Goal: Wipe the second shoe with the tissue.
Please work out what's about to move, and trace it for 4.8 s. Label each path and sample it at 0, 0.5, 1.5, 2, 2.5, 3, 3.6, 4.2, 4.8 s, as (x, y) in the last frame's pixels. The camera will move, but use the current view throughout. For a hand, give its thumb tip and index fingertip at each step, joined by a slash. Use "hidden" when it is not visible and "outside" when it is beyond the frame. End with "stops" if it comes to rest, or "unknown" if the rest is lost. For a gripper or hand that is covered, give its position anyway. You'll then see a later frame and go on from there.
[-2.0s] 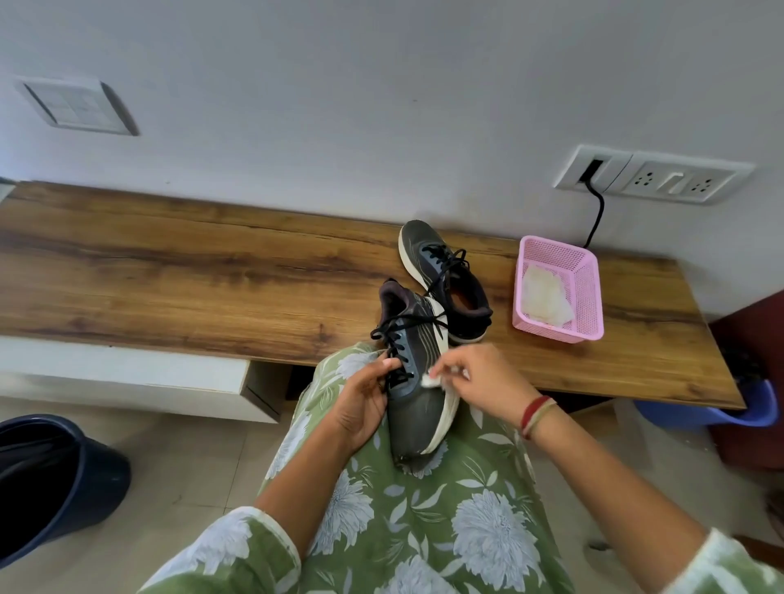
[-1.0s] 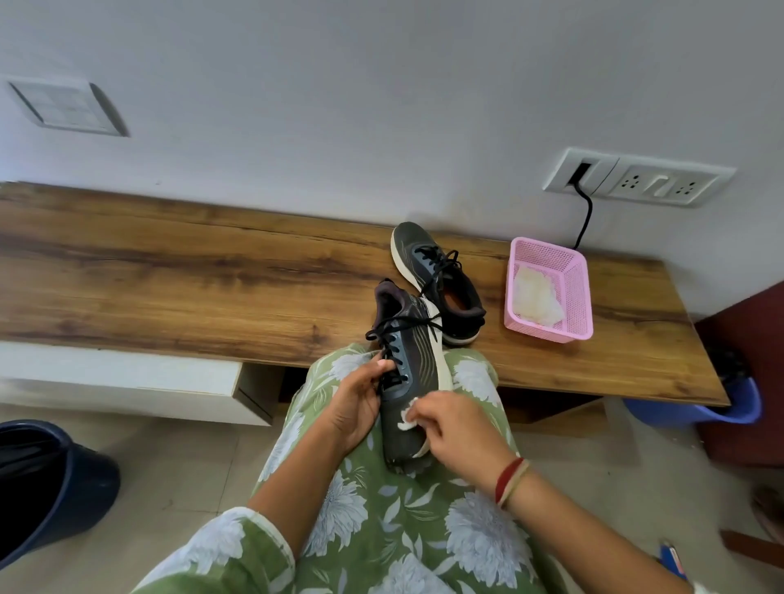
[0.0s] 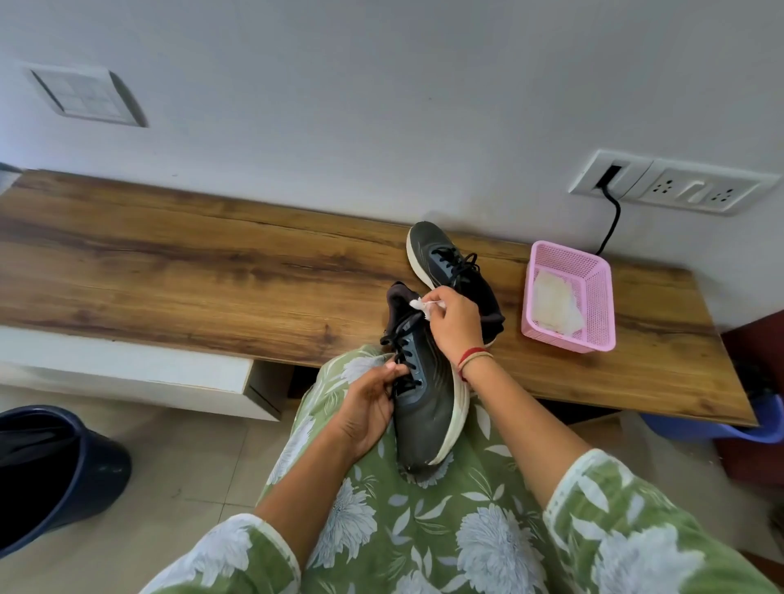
crumpled white tissue: (424, 306) (414, 323) (441, 310) (413, 272) (430, 314) (396, 258) (423, 310) (417, 308) (431, 346)
left hand: (405, 369)/(412, 366) (403, 368)/(413, 366) (404, 368)/(414, 369) (401, 367)/(413, 367) (397, 365)/(406, 364) (396, 367)/(409, 364) (400, 365)/(416, 361) (402, 366)/(414, 361) (396, 337)/(388, 339)
right hand: (438, 301)/(427, 301) (421, 309)/(413, 314) (444, 332)/(436, 308) (417, 272)/(403, 239) (438, 313)/(419, 298) (399, 252)/(389, 237) (428, 310)/(419, 309) (427, 305)/(412, 301) (435, 344)/(424, 341)

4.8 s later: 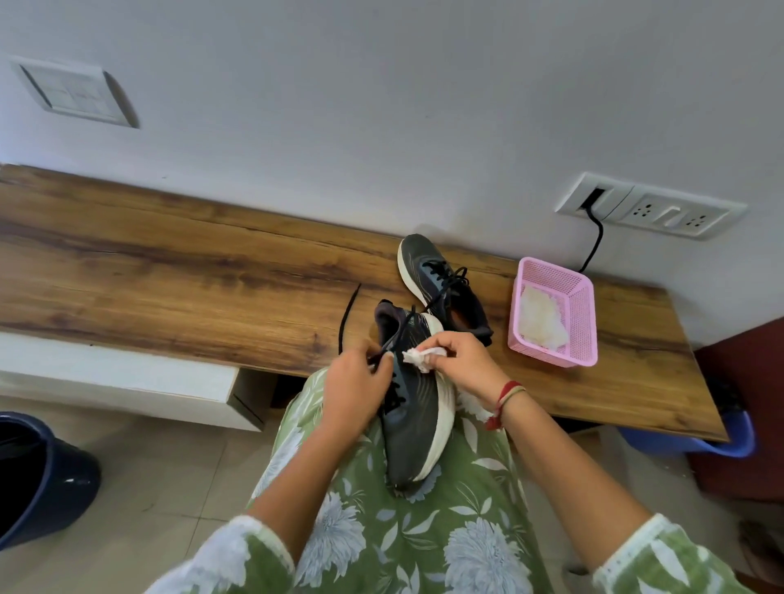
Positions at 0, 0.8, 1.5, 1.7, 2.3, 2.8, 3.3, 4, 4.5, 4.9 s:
crumpled white tissue: (421, 358) (417, 375) (399, 333) (401, 361) (399, 360) (394, 363) (403, 377) (409, 411) (479, 348) (402, 317)
left hand: (387, 349)/(379, 350) (323, 334)/(321, 319) (410, 370)/(390, 349) (407, 372)/(389, 349) (408, 369)/(387, 347) (407, 371)/(385, 350) (388, 368)/(397, 356) (380, 359)/(396, 354) (406, 324)/(409, 313) (383, 336)/(395, 345)
right hand: (425, 356)/(414, 353) (426, 376)/(415, 373) (416, 338)/(402, 333) (413, 366)/(395, 360) (410, 356)/(392, 356) (412, 360)/(391, 361) (417, 385)/(402, 389) (425, 414)/(404, 409) (486, 354)/(479, 340) (416, 309)/(402, 304)

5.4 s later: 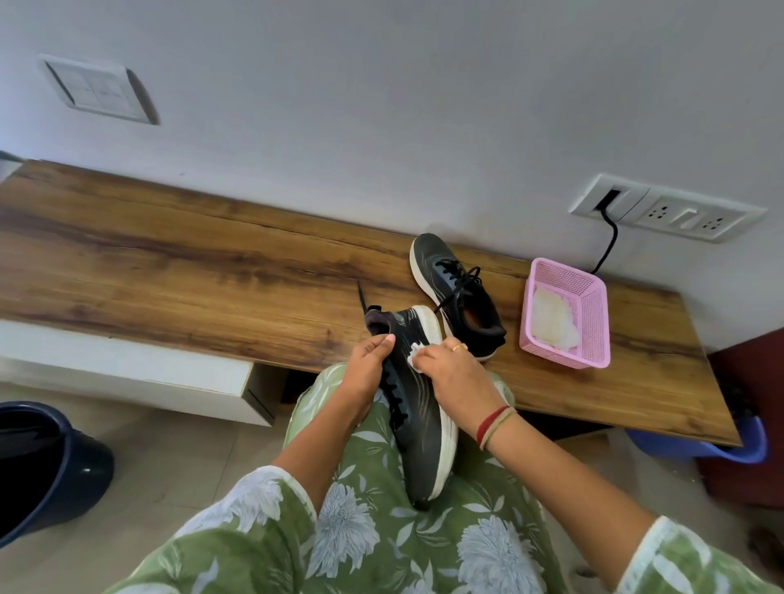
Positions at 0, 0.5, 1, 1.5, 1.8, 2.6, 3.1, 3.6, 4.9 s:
dark grey sneaker with white sole: (416, 399) (420, 398) (417, 399) (417, 400) (415, 394) (414, 322) (396, 278) (396, 304) (403, 349)
crumpled white tissue: (416, 355) (425, 295) (422, 351) (421, 353) (412, 406) (529, 369) (494, 365) (479, 336) (445, 350)
left hand: (395, 339)/(410, 347) (396, 339)/(413, 342) (395, 339)/(412, 340) (397, 339)/(413, 345) (395, 339)/(408, 341) (402, 277)/(412, 280) (396, 209)/(402, 230) (441, 267)/(425, 280) (468, 324)/(451, 335)
right hand: (438, 364)/(419, 369) (435, 291)/(422, 287) (439, 359)/(422, 356) (440, 349)/(417, 351) (426, 409)/(412, 412) (542, 387)/(521, 354) (493, 371)/(483, 358) (480, 341)/(472, 324) (451, 367)/(449, 356)

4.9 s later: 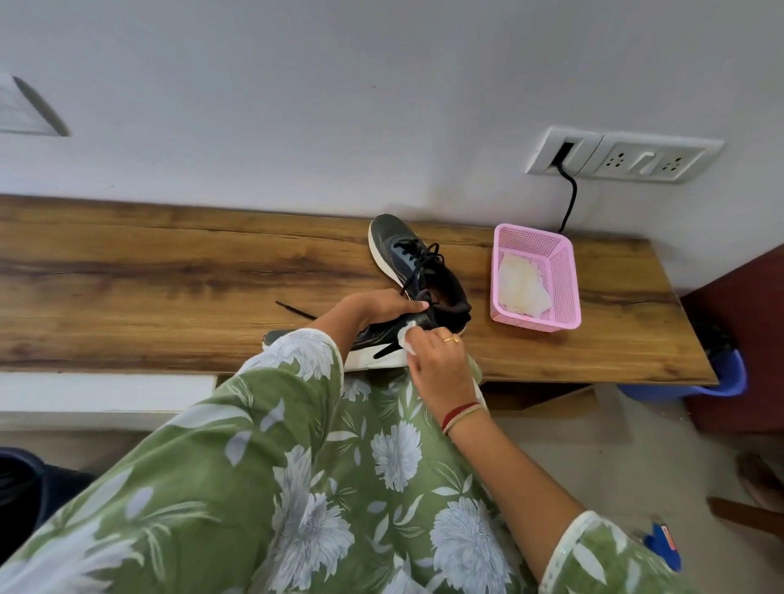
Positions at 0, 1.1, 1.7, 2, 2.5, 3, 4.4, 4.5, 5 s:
crumpled white tissue: (407, 337) (377, 351) (378, 358) (421, 336) (417, 330) (390, 349) (430, 318) (426, 315) (427, 322)
left hand: (429, 305)/(416, 318) (429, 305)/(417, 322) (429, 306)/(416, 328) (427, 303)/(418, 325) (421, 305)/(420, 326) (422, 310)/(420, 328) (409, 282)/(425, 311) stops
right hand: (415, 353)/(410, 342) (398, 365)/(379, 354) (394, 368)/(376, 360) (426, 342)/(417, 335) (420, 347)/(408, 334) (400, 364)/(384, 358) (430, 339)/(425, 315) (425, 343)/(417, 318) (438, 338)/(429, 312)

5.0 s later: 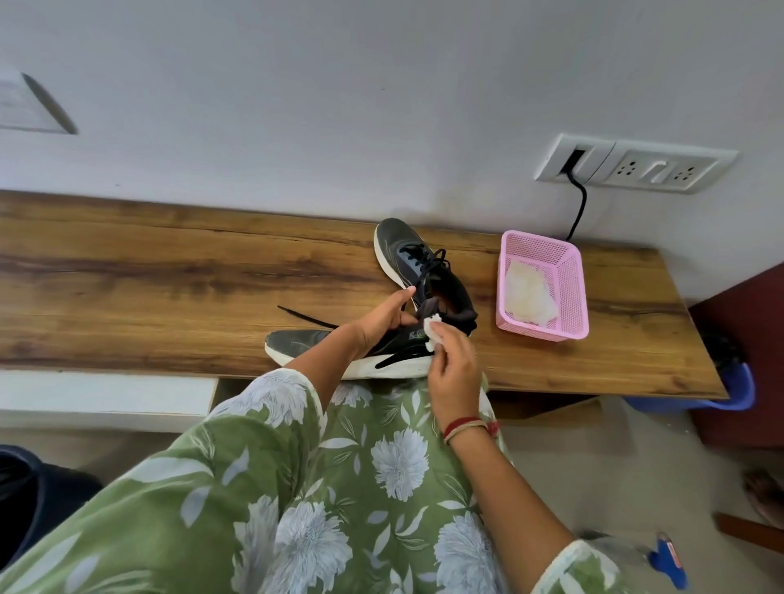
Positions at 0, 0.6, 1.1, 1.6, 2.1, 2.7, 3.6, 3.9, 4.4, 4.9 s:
dark grey sneaker with white sole: (370, 353) (369, 353) (369, 354) (384, 339) (359, 344) (363, 362) (370, 371) stops
crumpled white tissue: (432, 329) (433, 326) (433, 324) (433, 350) (435, 301) (419, 333) (446, 327) (421, 358) (427, 374) (438, 369)
left hand: (412, 290)/(428, 320) (415, 285)/(431, 333) (413, 287)/(430, 337) (404, 257)/(405, 333) (362, 263)/(377, 327) (401, 316)/(412, 341) (407, 317)/(419, 353) (406, 320)/(425, 347) stops
right hand: (443, 346)/(434, 319) (441, 343)/(431, 318) (441, 348)/(432, 321) (447, 353)/(439, 330) (439, 300)/(432, 280) (413, 329)/(411, 303) (451, 313)/(447, 309) (426, 358)/(417, 347) (438, 372)/(430, 365) (439, 369)/(433, 357)

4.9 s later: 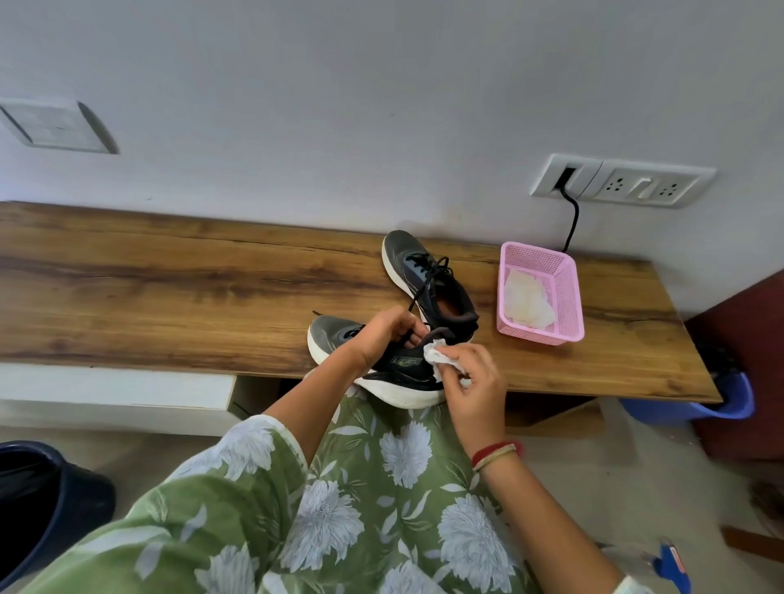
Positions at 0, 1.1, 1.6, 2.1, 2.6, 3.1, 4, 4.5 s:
dark grey sneaker with white sole: (382, 361) (377, 361) (370, 354) (395, 337) (373, 339) (377, 344) stops
crumpled white tissue: (442, 359) (464, 402) (485, 382) (483, 371) (433, 364) (415, 381) stops
left hand: (412, 320)/(428, 342) (424, 335)/(411, 354) (430, 415)/(420, 401) (411, 399)/(414, 376) (391, 370)/(385, 406) (426, 356)/(388, 296) (319, 339)/(316, 323) (373, 317)/(375, 317)
right hand: (444, 358)/(438, 348) (452, 395)/(461, 405) (485, 380)/(479, 371) (482, 368)/(478, 361) (441, 350)/(429, 350) (404, 382)/(405, 379) stops

